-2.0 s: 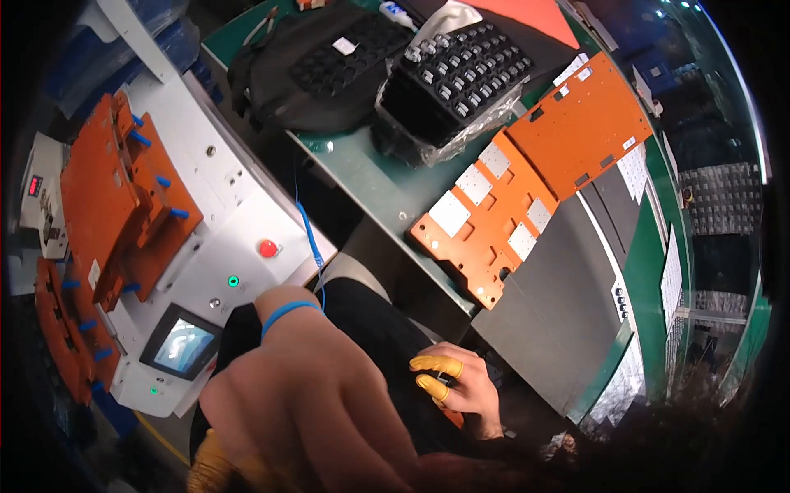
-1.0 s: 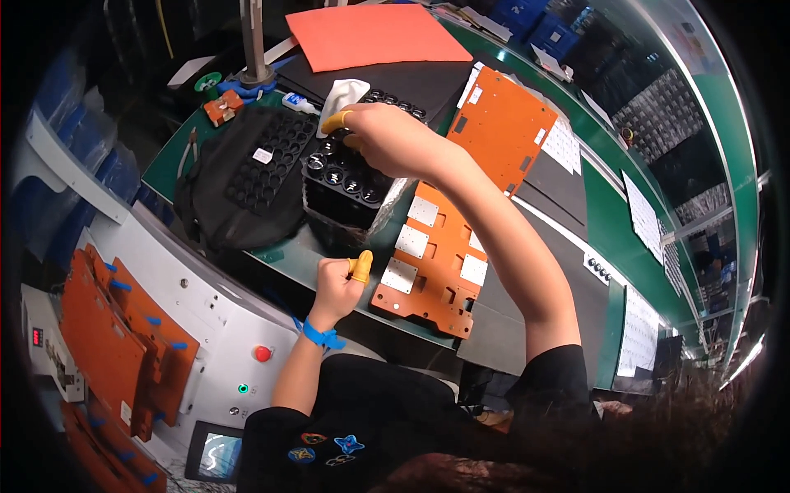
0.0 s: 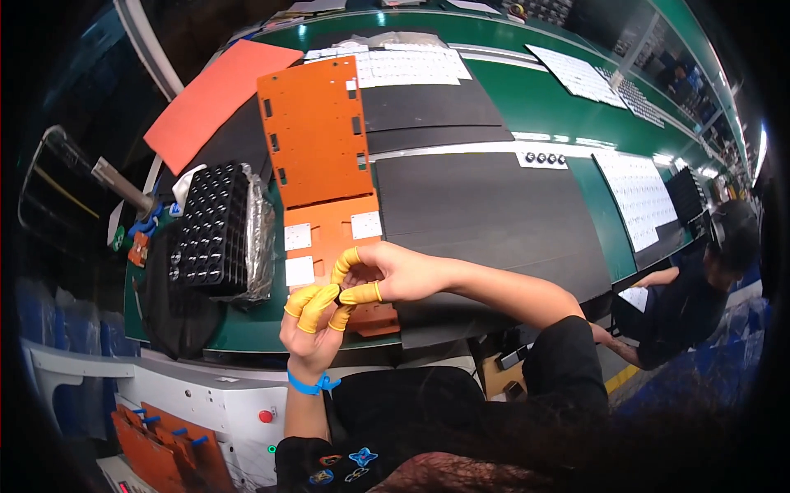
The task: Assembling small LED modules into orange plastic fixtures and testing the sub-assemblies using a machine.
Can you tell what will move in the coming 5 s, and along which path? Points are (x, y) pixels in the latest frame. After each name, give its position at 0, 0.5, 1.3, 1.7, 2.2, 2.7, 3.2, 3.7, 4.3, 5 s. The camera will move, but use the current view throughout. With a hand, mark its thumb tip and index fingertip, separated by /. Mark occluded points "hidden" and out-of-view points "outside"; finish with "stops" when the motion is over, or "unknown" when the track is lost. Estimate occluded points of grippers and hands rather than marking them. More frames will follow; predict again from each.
small black round lens: (338, 298) (351, 285) (344, 294) (347, 284) (382, 354) (405, 376) (394, 365) (407, 345) (408, 340) (400, 341)
white square LED board: hidden hidden (453, 95) (456, 121) (430, 306) (401, 353) (384, 347) (380, 339) (394, 338) (393, 337)
left hand: (350, 303)/(333, 289) (360, 290)/(347, 272) (362, 298)/(337, 284) (359, 288)/(339, 274) (390, 367)/(378, 335) (414, 392)/(405, 364) (400, 368)/(386, 351) (389, 354)/(380, 343) (394, 353)/(383, 336) (404, 355)/(385, 335)
right hand: (346, 301)/(336, 287) (448, 126)/(445, 122) (461, 100)/(456, 89) (459, 119)/(460, 104) (429, 294)/(420, 278) (404, 356)/(404, 346) (403, 369)/(400, 354) (415, 358)/(405, 333) (410, 353)/(413, 337) (408, 351)/(404, 332)

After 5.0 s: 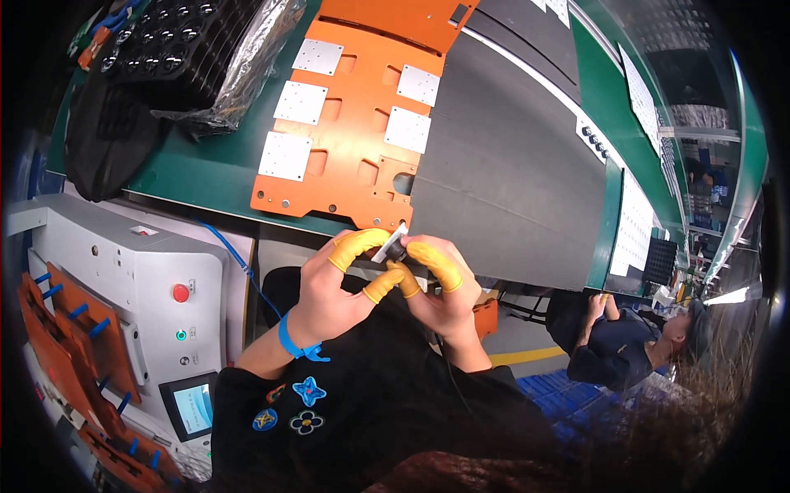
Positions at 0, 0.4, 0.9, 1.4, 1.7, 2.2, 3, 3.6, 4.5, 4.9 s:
orange hinged fixture: (364, 99) (364, 99) (364, 99) (364, 99) (364, 99) (364, 99) (364, 99) (352, 114) (333, 121) (316, 97)
small black round lens: (396, 251) (358, 256) hidden hidden hidden hidden hidden hidden hidden hidden
white square LED board: (389, 243) (356, 246) (404, 317) (396, 280) (404, 189) (395, 182) (397, 180) hidden hidden hidden
left hand: (393, 271)/(383, 239) (342, 257)/(342, 200) (381, 319)/(397, 306) (370, 297)/(389, 280) (383, 229)/(386, 199) (378, 218)/(382, 194) (380, 212)/(384, 191) (217, 204)/(263, 176) (242, 175)/(233, 200) (235, 165)/(220, 143)
right hand: (396, 266)/(411, 244) (405, 284)/(421, 252) (402, 277)/(388, 284) (406, 274)/(400, 273) (413, 190)/(419, 199) (404, 183)/(410, 197) outside (434, 164)/(432, 147) (380, 209)/(428, 156) (375, 188)/(421, 146)

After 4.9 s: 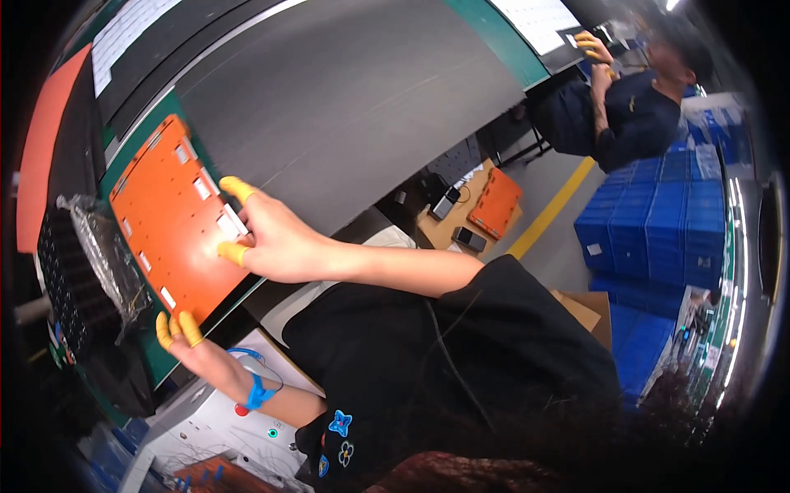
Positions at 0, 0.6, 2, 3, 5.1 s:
orange hinged fixture: (176, 222) (194, 257) (261, 207) (261, 215) hidden
orange hinged fixture: (204, 478) (204, 478) (204, 478) outside (165, 245)
left hand: (179, 316)/(164, 311) (190, 360)/(178, 334) (226, 307)/(208, 293) outside (171, 270)/(168, 256)
right hand: (227, 249)/(232, 180) (248, 259)/(226, 221) (347, 243)/(320, 191) (349, 224)/(318, 183) unknown

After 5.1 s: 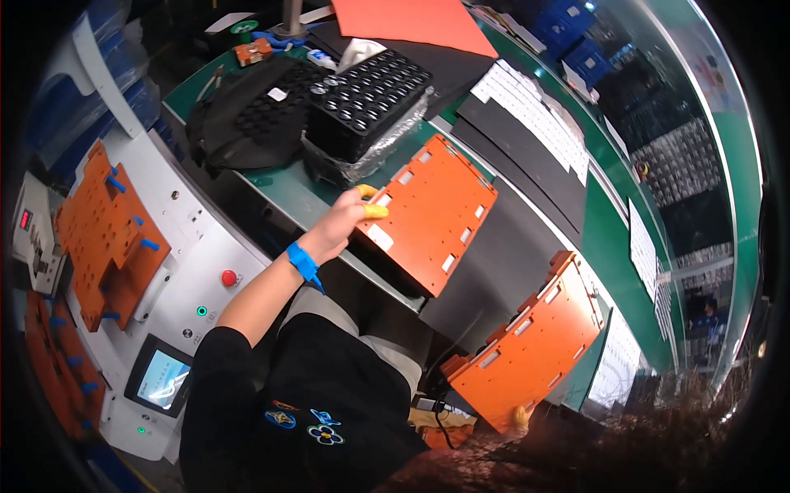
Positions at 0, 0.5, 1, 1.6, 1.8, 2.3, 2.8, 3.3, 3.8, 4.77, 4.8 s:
orange hinged fixture: hidden hidden hidden (77, 241) (76, 234) (84, 232) (88, 211) stops
orange hinged fixture: (428, 216) (429, 219) (427, 208) (427, 208) (427, 208) (427, 208) (427, 208) (427, 208) (465, 216) (437, 215) (437, 215)
left hand: (388, 211)/(388, 202) (392, 220)/(375, 220) (226, 342)/(224, 314) (112, 309)/(84, 300) (108, 303)/(81, 298) (110, 307)/(86, 298) (119, 325)/(104, 312) (358, 264)/(355, 219) (373, 257)/(383, 215) (365, 252)/(369, 211) (364, 252)/(368, 211)

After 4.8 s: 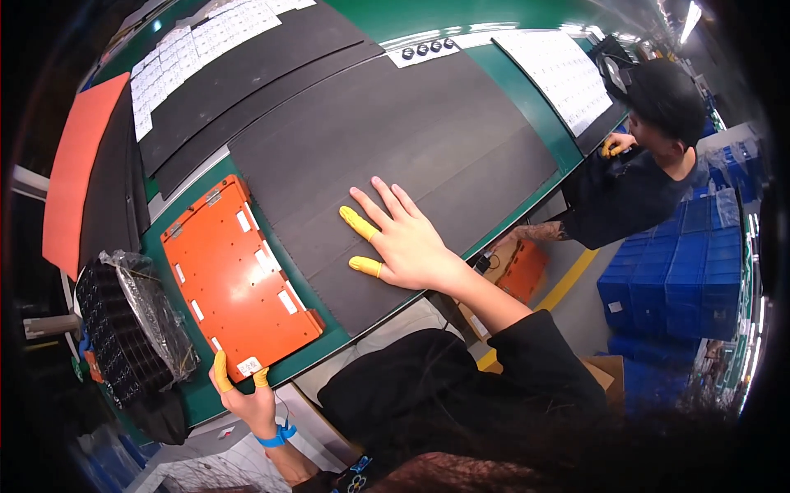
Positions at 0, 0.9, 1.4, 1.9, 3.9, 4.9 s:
orange hinged fixture: (237, 277) (236, 260) (235, 279) (231, 282) (252, 239) (193, 216)
left hand: (262, 362)/(222, 352) (249, 340)/(220, 318) (243, 337)/(218, 316) (246, 334)/(220, 314) unknown
right hand: (355, 260)/(350, 209) (365, 243)/(362, 194) unknown

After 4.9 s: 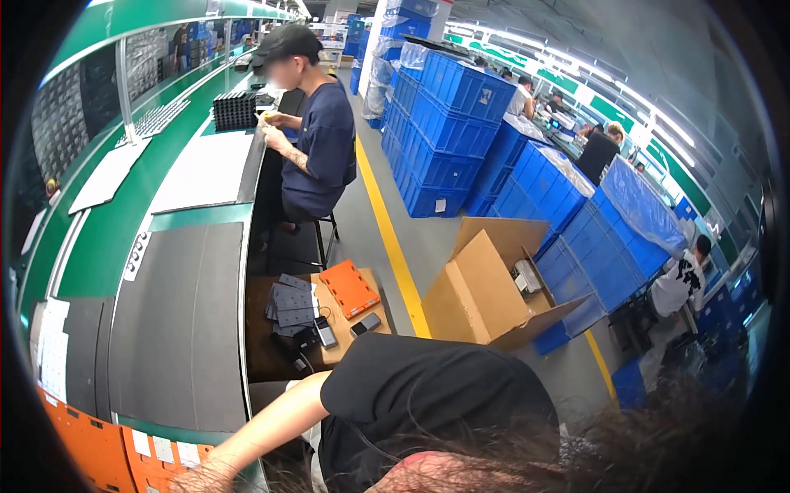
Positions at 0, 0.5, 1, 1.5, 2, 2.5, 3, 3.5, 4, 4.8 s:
white LED module with lens: hidden hidden hidden outside outside outside (184, 431) (173, 355) (159, 308) (137, 265)
right hand: (156, 485)/(152, 489) (159, 475)/(159, 488) outside (301, 488)/outside (292, 486)/outside outside (259, 455)/(231, 443) (179, 351)/(172, 348) (161, 311)/(155, 301) (139, 272)/(130, 262)

